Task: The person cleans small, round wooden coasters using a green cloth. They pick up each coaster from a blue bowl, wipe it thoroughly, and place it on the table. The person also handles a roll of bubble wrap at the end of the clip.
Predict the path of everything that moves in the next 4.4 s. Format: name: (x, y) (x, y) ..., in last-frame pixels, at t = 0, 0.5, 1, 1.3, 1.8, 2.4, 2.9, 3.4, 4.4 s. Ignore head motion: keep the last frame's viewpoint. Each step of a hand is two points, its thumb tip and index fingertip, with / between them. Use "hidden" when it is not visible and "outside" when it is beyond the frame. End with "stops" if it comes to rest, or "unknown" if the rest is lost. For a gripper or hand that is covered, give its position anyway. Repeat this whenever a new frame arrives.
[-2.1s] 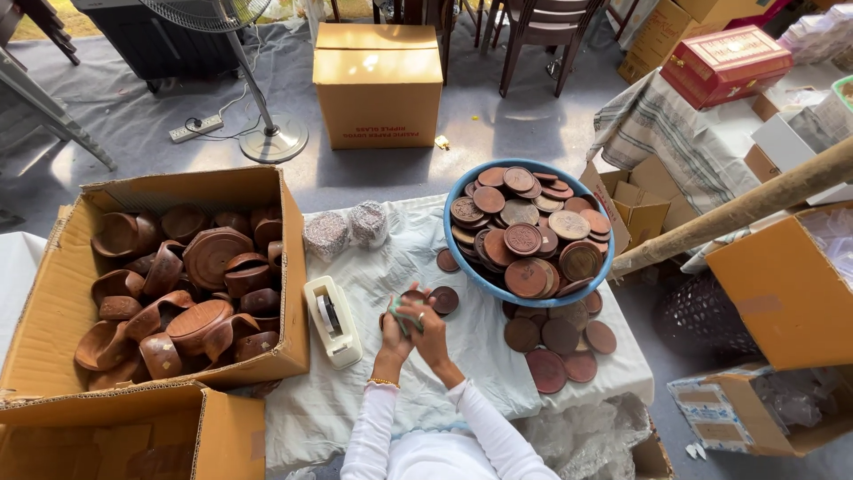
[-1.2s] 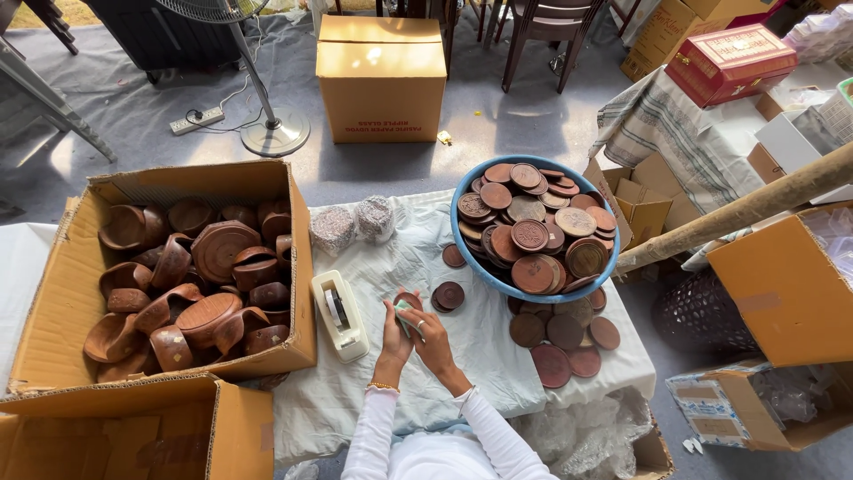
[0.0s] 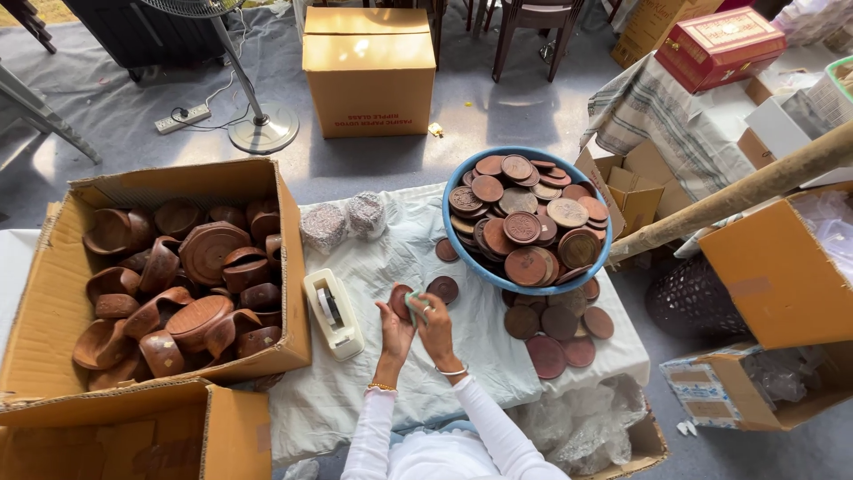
left hand: (374, 302)/(398, 282) (376, 306)/(404, 293) (365, 310)/(392, 293) (368, 314)/(395, 297) (365, 319)/(388, 297) (381, 321)/(404, 302) (386, 322)/(405, 304) (381, 318)/(405, 302) (380, 316)/(401, 299)
right hand: (413, 312)/(410, 297) (407, 322)/(399, 311) (408, 323)/(402, 312) (414, 310)/(409, 297) (417, 312)/(410, 300) (418, 327)/(409, 317) (414, 323)/(405, 310) (418, 314)/(411, 301) (420, 318)/(414, 306)

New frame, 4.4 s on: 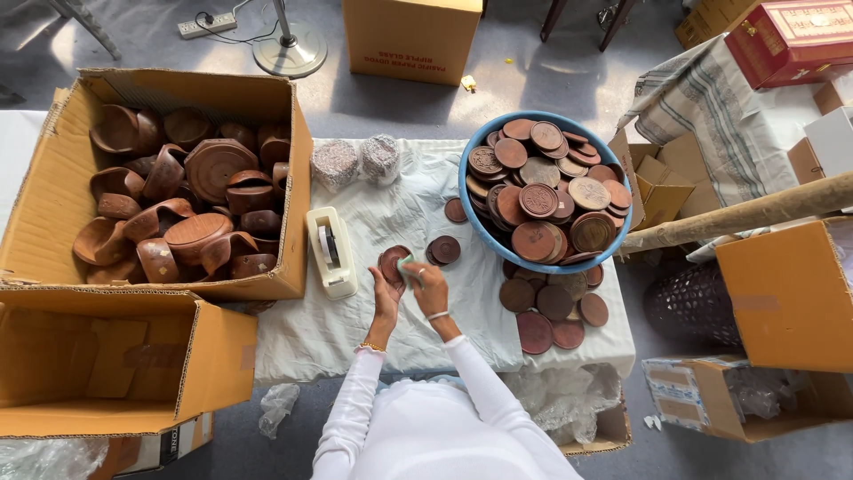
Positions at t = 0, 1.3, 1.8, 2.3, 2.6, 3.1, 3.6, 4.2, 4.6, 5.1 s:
green cloth: (407, 268) (399, 272) (415, 264) (390, 280) (404, 261) (442, 298) (442, 304) (433, 257) stops
left hand: (369, 267)/(393, 254) (370, 259)/(401, 252) (389, 261)/(389, 248) (375, 262)/(401, 250) (395, 264)/(413, 257) (400, 283)/(393, 255) (417, 282)/(388, 244) (403, 281)/(373, 260) (383, 277)/(377, 265) (413, 276)/(409, 261)
right hand: (408, 276)/(404, 264) (400, 284)/(394, 271) (418, 259)/(419, 248) (399, 282)/(394, 261) (412, 263)/(405, 247) (449, 291)/(447, 283) (453, 294)/(452, 288) (438, 253)/(441, 236) (427, 269)/(439, 240) (424, 270)/(436, 242)

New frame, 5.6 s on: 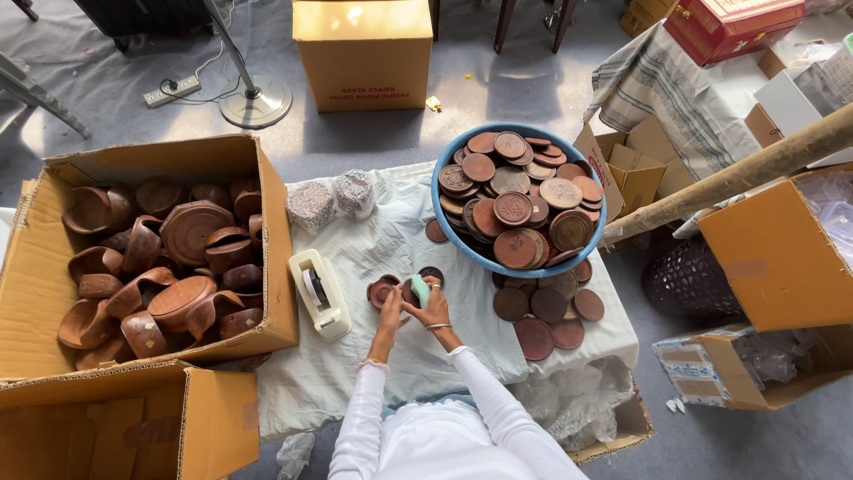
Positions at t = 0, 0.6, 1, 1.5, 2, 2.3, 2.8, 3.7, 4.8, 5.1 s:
green cloth: (420, 288) (407, 279) (409, 286) (411, 282) (401, 296) (405, 291) (406, 288) (412, 276) (401, 296) (409, 301)
left hand: (395, 286)/(403, 284) (383, 286)/(410, 277) (374, 286)/(407, 274) (373, 286)/(407, 271) (380, 284)/(401, 268) (383, 282)/(404, 266) (378, 280)/(399, 262) (383, 281)/(404, 265) (384, 282)/(400, 265) (376, 281)/(389, 263)
right hand: (401, 301)/(424, 274) (411, 284)/(410, 274) (411, 295)/(403, 279) (412, 293)/(404, 279) (411, 301)/(399, 290) (416, 299)/(404, 286) (409, 297)/(404, 284) (416, 280)/(410, 268) (405, 305)/(398, 292) (414, 308)/(407, 298)

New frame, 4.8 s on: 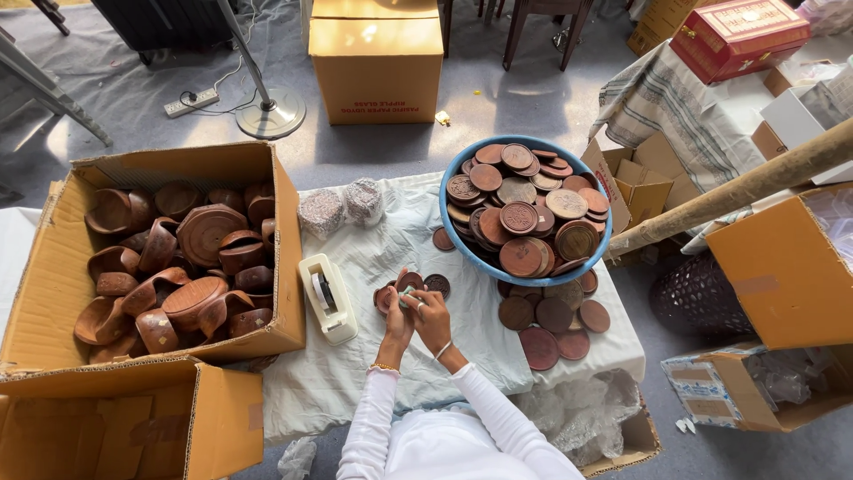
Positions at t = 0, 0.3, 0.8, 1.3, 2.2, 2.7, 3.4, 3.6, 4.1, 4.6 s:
green cloth: (405, 297) (413, 303) (422, 287) (421, 280) (413, 303) (419, 293) (412, 303) (412, 286) (408, 288) (421, 281)
left hand: (389, 284)/(405, 268) (381, 283)/(395, 266) (383, 285)/(398, 268) (395, 285)/(410, 272) (389, 287)/(408, 274) (383, 288)/(403, 274) (386, 285)/(405, 274) (392, 286)/(411, 274) (392, 285)/(414, 277) (419, 296)/(411, 285)
right hand: (408, 306)/(402, 293) (418, 310)/(411, 300) (425, 299)/(422, 287) (424, 285)/(419, 274) (414, 309)/(409, 298) (420, 300)/(418, 291) (413, 308)/(408, 298) (416, 286)/(411, 276) (412, 295)/(406, 284) (425, 285)/(420, 274)

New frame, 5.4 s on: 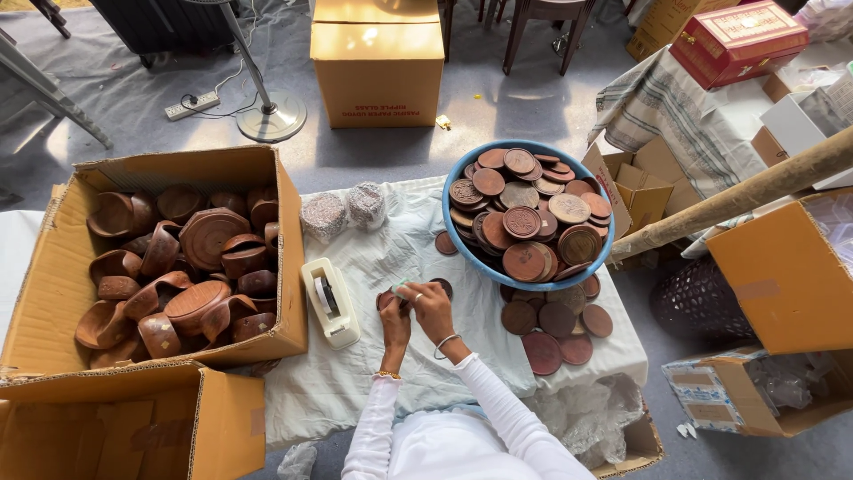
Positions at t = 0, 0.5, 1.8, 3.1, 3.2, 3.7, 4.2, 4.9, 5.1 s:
green cloth: (400, 291) (423, 289) (420, 284) (423, 281) (424, 284) (407, 279) (398, 285) (427, 297) (428, 293)
right hand: (409, 298)/(399, 288) (422, 286)/(419, 275) (421, 287)/(418, 275) (422, 287)/(422, 270) (421, 291)/(421, 271) (415, 300)/(404, 282) (407, 301)/(397, 286) (420, 299)/(418, 276) (423, 296)/(421, 276)

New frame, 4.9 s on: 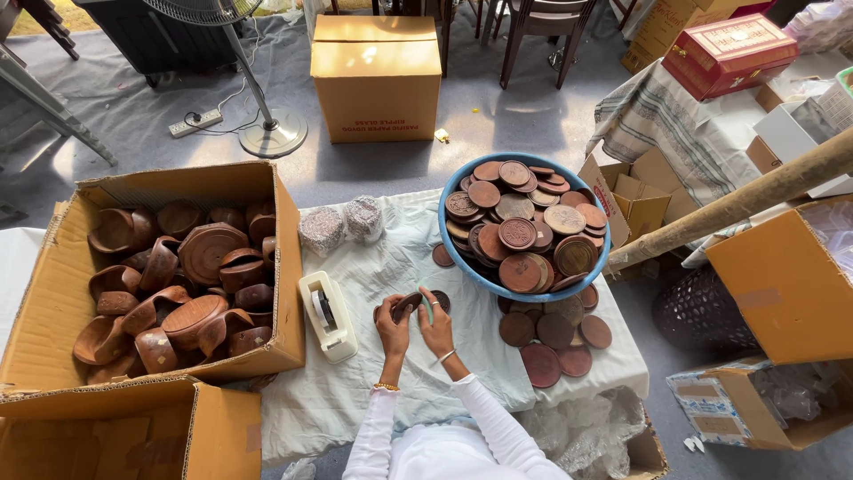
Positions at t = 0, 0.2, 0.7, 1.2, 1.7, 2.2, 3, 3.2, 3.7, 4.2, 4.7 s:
green cloth: (426, 305) (428, 301) (424, 296) (421, 302) (407, 298) (406, 301) (406, 278) (389, 293) (385, 314) (391, 297) (399, 294)
dark brown wooden coaster: (407, 305) (408, 301) (406, 306) (397, 301) (413, 290) (407, 293) (401, 302) (391, 318) (391, 319) (395, 312) (397, 311)
left hand: (411, 305)/(403, 297) (411, 304)/(406, 293) (407, 307)/(403, 296) (394, 296)/(386, 283) (378, 294)/(409, 286) (376, 297)/(403, 287) (370, 306)/(394, 290) (369, 309)/(389, 296) (361, 313)/(386, 300) (363, 305)/(396, 287) (369, 303)/(403, 290)
right hand: (419, 307)/(418, 285) (423, 305)/(421, 285) (419, 302)/(418, 282) (426, 300)/(424, 281) (407, 307)/(400, 292) (406, 312)/(401, 295) (412, 286)/(406, 273) (395, 303)/(387, 292) (392, 323)/(384, 310) (396, 305)/(390, 289) (401, 301)/(396, 285)

